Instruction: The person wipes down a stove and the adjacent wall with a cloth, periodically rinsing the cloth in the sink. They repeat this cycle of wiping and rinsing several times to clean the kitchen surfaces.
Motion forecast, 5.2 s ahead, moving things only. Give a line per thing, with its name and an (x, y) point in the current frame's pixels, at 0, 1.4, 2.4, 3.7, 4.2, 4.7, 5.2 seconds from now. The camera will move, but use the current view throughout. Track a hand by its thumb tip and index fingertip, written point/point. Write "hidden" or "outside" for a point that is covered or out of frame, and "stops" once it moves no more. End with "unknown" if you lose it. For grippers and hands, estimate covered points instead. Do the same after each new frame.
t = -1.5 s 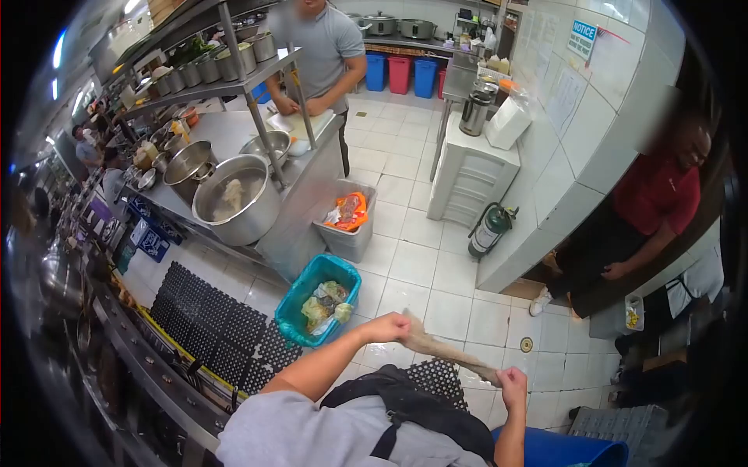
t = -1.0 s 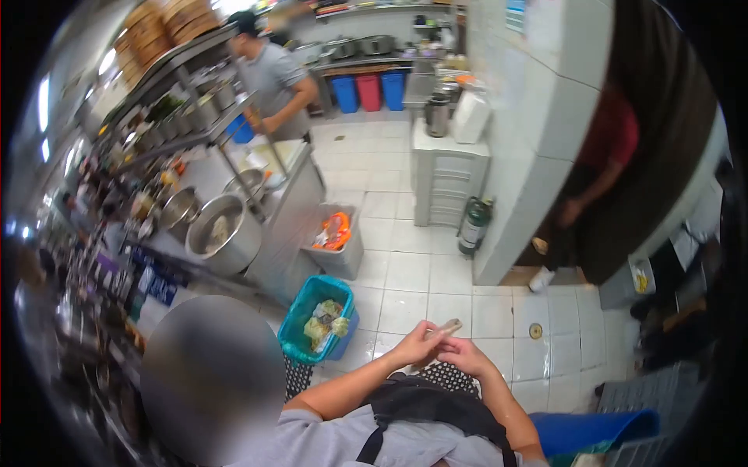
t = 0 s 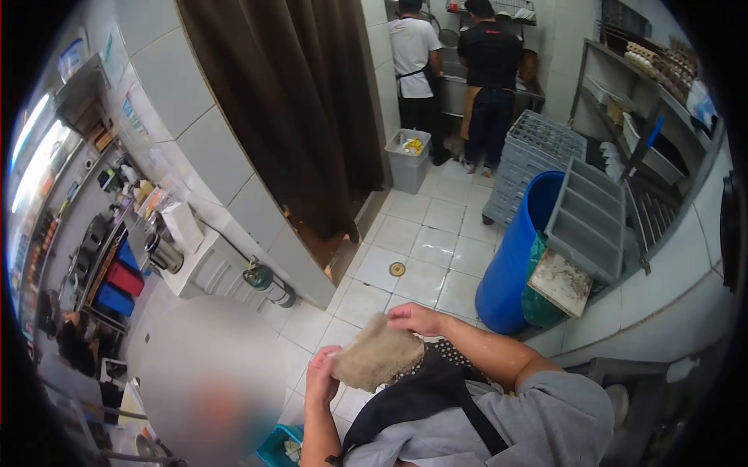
beige cleaning cloth: (376, 355) (539, 386) (640, 437) hidden hidden hidden hidden
left hand: (324, 358)/(343, 350) (520, 389)/(525, 373) (631, 421)/(635, 424) (637, 386)/(641, 381) (639, 385)/(642, 380) unknown
right hand: (391, 331)/(383, 329) (562, 383)/(561, 371) (641, 447)/(641, 436) unknown

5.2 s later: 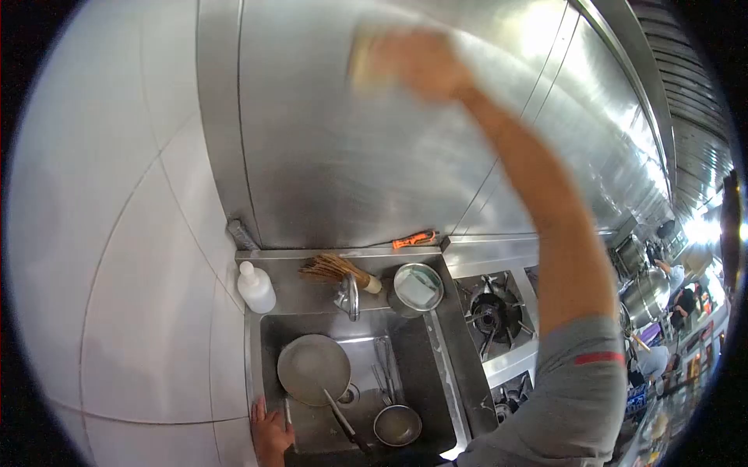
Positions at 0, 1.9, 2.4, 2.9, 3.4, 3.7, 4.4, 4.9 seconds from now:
beige cleaning cloth: (374, 58) hidden (564, 40) outside (565, 283) (535, 462) outside outside
orange-handled metal scraper: (403, 243) (403, 243) (403, 243) (403, 243) (403, 243) (408, 293) (405, 286) (411, 251)

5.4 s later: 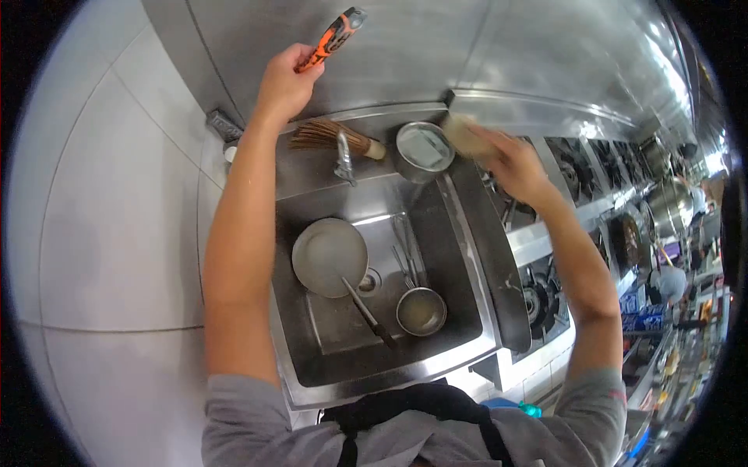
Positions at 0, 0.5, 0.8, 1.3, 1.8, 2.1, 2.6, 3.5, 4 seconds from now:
beige cleaning cloth: (470, 139) (322, 108) (375, 103) (402, 99) (482, 144) (563, 274) (540, 424) outside (625, 387)
orange-handled metal scraper: (313, 58) (253, 99) (279, 97) (296, 75) (351, 84) (352, 95) stops
left hand: (321, 63)/(316, 57) (259, 104)/(255, 98) (286, 104)/(281, 95) (313, 79)/(307, 69) (363, 92)/(358, 84) (346, 101)/(342, 99) (462, 305)/(465, 294) (535, 290)/(507, 283) (509, 277)/(494, 276)
right hand: (492, 159)/(473, 127) (338, 118)/(319, 114) (386, 109)/(384, 105) (399, 111)/(399, 110) (483, 138)/(480, 134) (570, 277)/(565, 264) (558, 423)/(548, 414) outside (636, 388)/(632, 374)

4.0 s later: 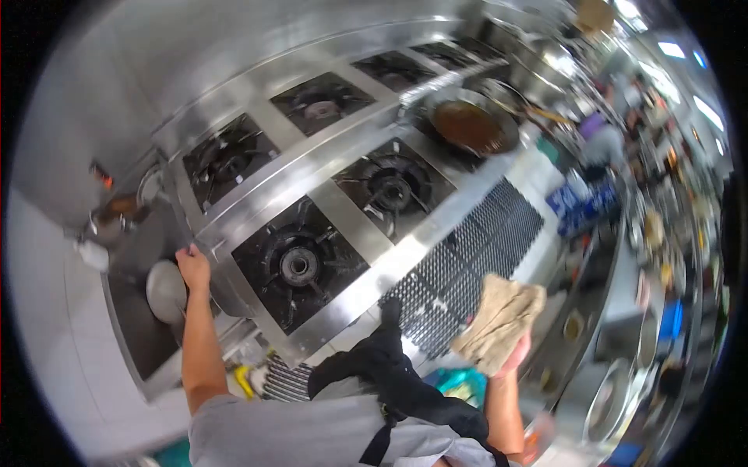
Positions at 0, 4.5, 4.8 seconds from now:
beige cleaning cloth: (499, 322) hidden (300, 40)

